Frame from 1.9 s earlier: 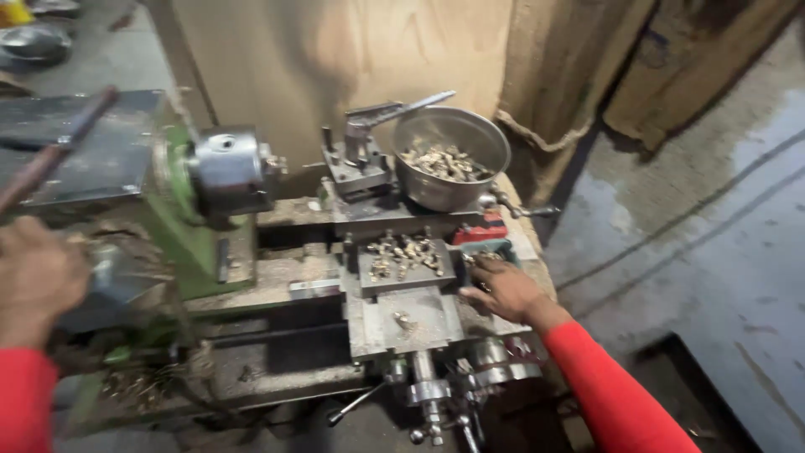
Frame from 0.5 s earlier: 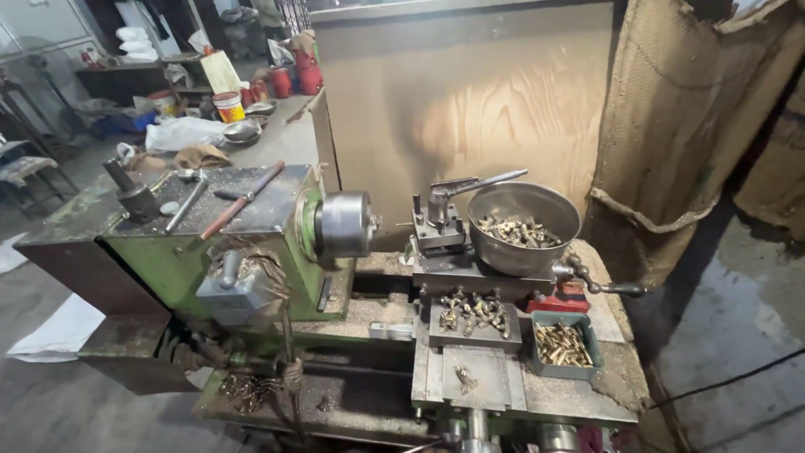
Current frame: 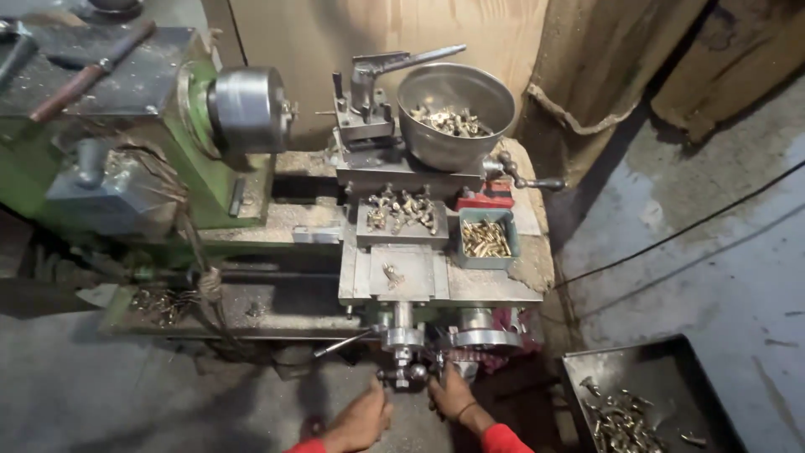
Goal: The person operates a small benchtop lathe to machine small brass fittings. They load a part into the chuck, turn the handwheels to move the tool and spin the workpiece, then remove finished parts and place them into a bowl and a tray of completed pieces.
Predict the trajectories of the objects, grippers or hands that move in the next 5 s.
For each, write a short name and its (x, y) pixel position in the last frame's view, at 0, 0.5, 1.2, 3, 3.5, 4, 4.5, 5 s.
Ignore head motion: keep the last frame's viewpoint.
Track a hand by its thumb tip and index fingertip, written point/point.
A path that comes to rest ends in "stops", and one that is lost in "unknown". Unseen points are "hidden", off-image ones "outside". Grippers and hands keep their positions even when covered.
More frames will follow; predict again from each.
left hand: (391, 407)/(385, 396) (428, 386)/(388, 351) (420, 381)/(394, 341) (441, 354)/(431, 330) unknown
right hand: (427, 379)/(437, 370) (433, 383)/(445, 376) (434, 384)/(440, 375) (497, 347)/(498, 333) unknown

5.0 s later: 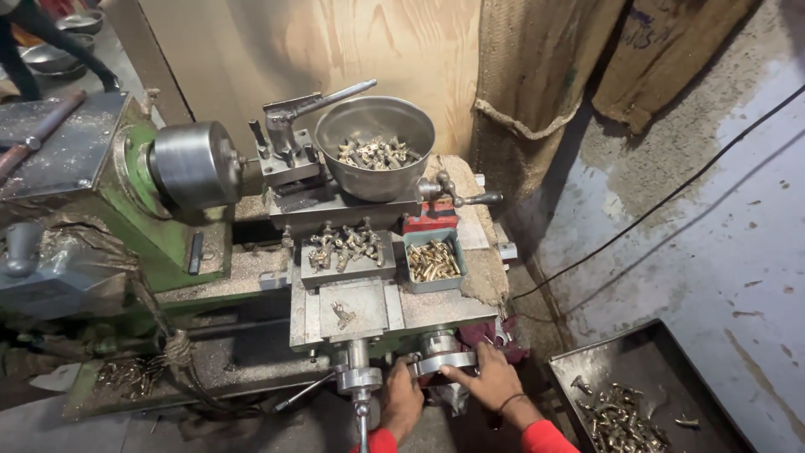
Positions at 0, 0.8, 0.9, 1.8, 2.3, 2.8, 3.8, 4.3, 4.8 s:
left hand: (414, 379)/(411, 357) (412, 379)/(408, 361) (414, 380)/(409, 365) (421, 390)/(406, 355) (421, 385)/(422, 379) (412, 377)/(413, 362) (411, 377)/(410, 360) (412, 446)/(398, 439) outside
right hand: (445, 370)/(480, 351) (465, 361)/(479, 347) (462, 364)/(475, 349) (453, 363)/(474, 341) (473, 361)/(482, 349) (457, 368)/(482, 345) (444, 370)/(469, 339) (425, 380)/(445, 361) (410, 392)/(429, 380)

